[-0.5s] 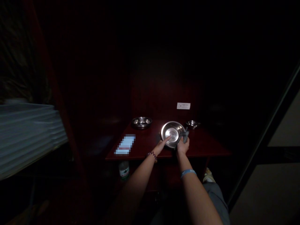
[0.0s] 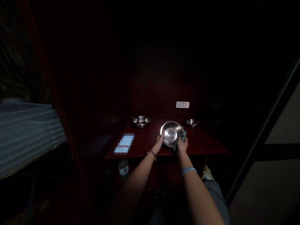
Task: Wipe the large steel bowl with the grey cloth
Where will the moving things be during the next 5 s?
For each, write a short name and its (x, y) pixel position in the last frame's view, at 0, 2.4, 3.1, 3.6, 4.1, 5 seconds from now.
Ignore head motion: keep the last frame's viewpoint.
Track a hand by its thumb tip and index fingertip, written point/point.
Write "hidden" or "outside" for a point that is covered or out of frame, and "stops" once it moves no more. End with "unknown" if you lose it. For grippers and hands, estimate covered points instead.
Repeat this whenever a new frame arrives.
large steel bowl: (171, 134) (172, 142) (172, 142) (176, 132) (173, 131) (172, 135)
right hand: (180, 138)/(182, 136) (181, 137)/(183, 130) (181, 136)/(182, 130) (184, 136)/(187, 136) (179, 137)/(182, 136) (181, 138)/(183, 135)

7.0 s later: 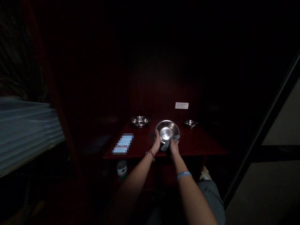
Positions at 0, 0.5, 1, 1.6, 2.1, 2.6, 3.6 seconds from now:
large steel bowl: (167, 133) (170, 134) (171, 136) (171, 139) (170, 140) (169, 134) (168, 134)
grey cloth: (170, 142) (173, 142) (179, 140) (181, 137) (181, 137) (173, 141) (172, 142)
right hand: (171, 138)/(175, 137) (175, 140)/(177, 138) (181, 138)/(180, 136) (182, 136)/(180, 136) (182, 136)/(179, 137) (177, 139)/(176, 136) (175, 139)/(174, 138)

